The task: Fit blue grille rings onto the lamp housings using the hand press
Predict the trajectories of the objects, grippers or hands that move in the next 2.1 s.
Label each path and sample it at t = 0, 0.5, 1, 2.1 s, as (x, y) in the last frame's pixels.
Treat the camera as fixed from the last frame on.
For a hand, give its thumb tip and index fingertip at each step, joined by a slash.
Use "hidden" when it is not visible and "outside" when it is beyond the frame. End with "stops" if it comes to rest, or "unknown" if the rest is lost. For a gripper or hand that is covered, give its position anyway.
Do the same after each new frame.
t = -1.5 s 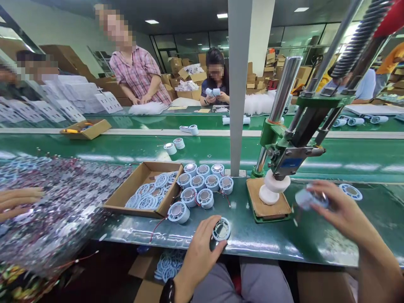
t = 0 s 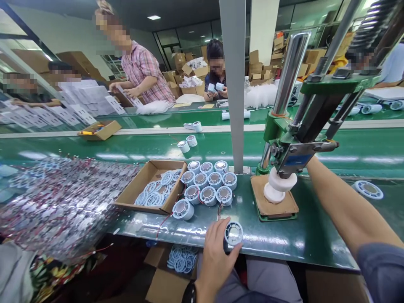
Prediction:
blue grille ring: (234, 234) (236, 257) (238, 272) (235, 282)
light blue lamp housing with wires: hidden (269, 243) (245, 219) (245, 219)
left hand: (231, 241)/(229, 220) (228, 271)/(216, 235) (235, 287)/(216, 247) (230, 300)/(221, 259)

